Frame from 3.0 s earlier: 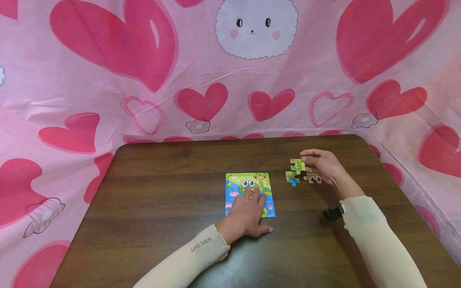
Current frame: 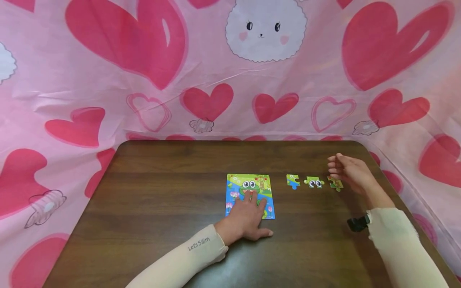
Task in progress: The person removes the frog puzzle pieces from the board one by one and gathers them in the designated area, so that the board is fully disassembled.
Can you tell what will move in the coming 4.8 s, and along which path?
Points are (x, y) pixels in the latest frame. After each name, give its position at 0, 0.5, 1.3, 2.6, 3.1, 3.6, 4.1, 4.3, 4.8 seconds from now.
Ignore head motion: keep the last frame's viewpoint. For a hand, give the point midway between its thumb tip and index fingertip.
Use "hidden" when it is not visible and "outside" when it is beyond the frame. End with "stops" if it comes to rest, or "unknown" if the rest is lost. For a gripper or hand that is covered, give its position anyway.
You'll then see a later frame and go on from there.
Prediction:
left hand: (269, 218) (270, 217) (272, 222) stops
right hand: (335, 157) (308, 150) (271, 151) (240, 167) (234, 171) (229, 175) (229, 183) stops

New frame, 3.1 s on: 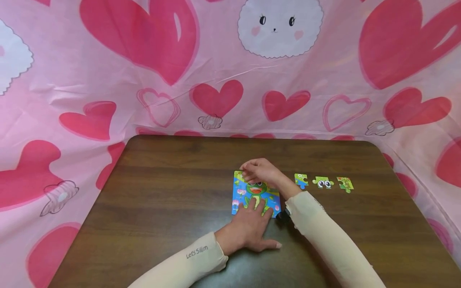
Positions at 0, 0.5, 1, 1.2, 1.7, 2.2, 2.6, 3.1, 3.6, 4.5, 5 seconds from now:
blue puzzle piece with pink lotus: (241, 191) (241, 191) (241, 191) (241, 191) (242, 191) (242, 191) (242, 190) (247, 187) (260, 179) (325, 175) (353, 178)
right hand: (242, 168) (237, 172) (236, 181) (236, 182) (237, 184) (239, 186) (238, 185) (242, 180) (257, 170) (325, 167) (350, 169)

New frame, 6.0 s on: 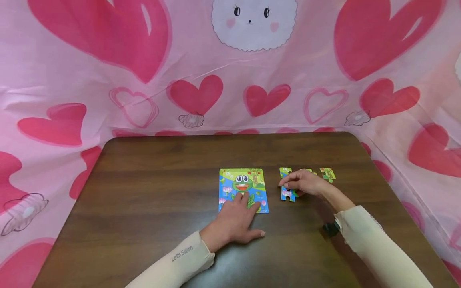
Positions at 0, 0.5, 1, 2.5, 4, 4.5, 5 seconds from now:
right hand: (283, 186) (285, 187) (288, 184) (237, 168) (232, 184) stops

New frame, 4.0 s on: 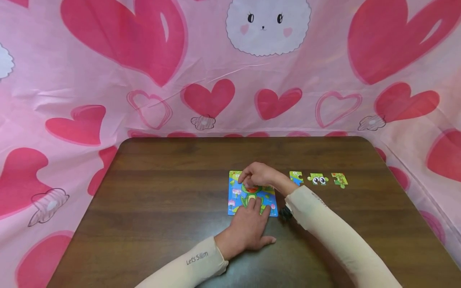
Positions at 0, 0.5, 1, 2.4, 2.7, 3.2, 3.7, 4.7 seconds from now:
puzzle piece with frog mouth: (252, 191) (252, 191) (252, 191) (253, 190) (253, 190) (253, 188) (251, 180) (307, 177)
right hand: (242, 186) (244, 186) (244, 185) (245, 187) (248, 187) (244, 184) (239, 172) (300, 168)

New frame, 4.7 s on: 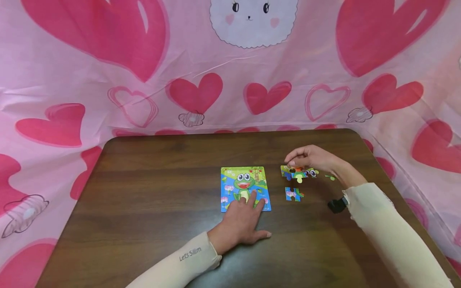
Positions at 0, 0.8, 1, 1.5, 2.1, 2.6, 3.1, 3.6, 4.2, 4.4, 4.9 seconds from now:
puzzle piece with frog mouth: (297, 172) (318, 191) stops
right hand: (290, 163) (310, 182) (310, 183) (312, 183) (324, 164) (313, 162) (276, 170) (267, 174) (263, 177) stops

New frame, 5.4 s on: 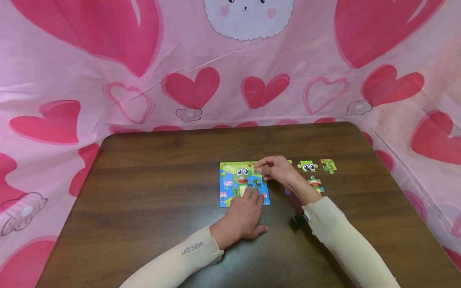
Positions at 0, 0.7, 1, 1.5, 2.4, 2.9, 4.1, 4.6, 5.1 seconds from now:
blue and green puzzle piece: (256, 180) (259, 164) (273, 162) (311, 166) (346, 185) (343, 186) stops
left hand: (267, 215) (266, 214) (266, 213) (266, 212) (264, 212) (263, 215) (264, 224) stops
right hand: (257, 170) (264, 155) (276, 152) (315, 153) (348, 172) (347, 176) (337, 161) (280, 155) (241, 168)

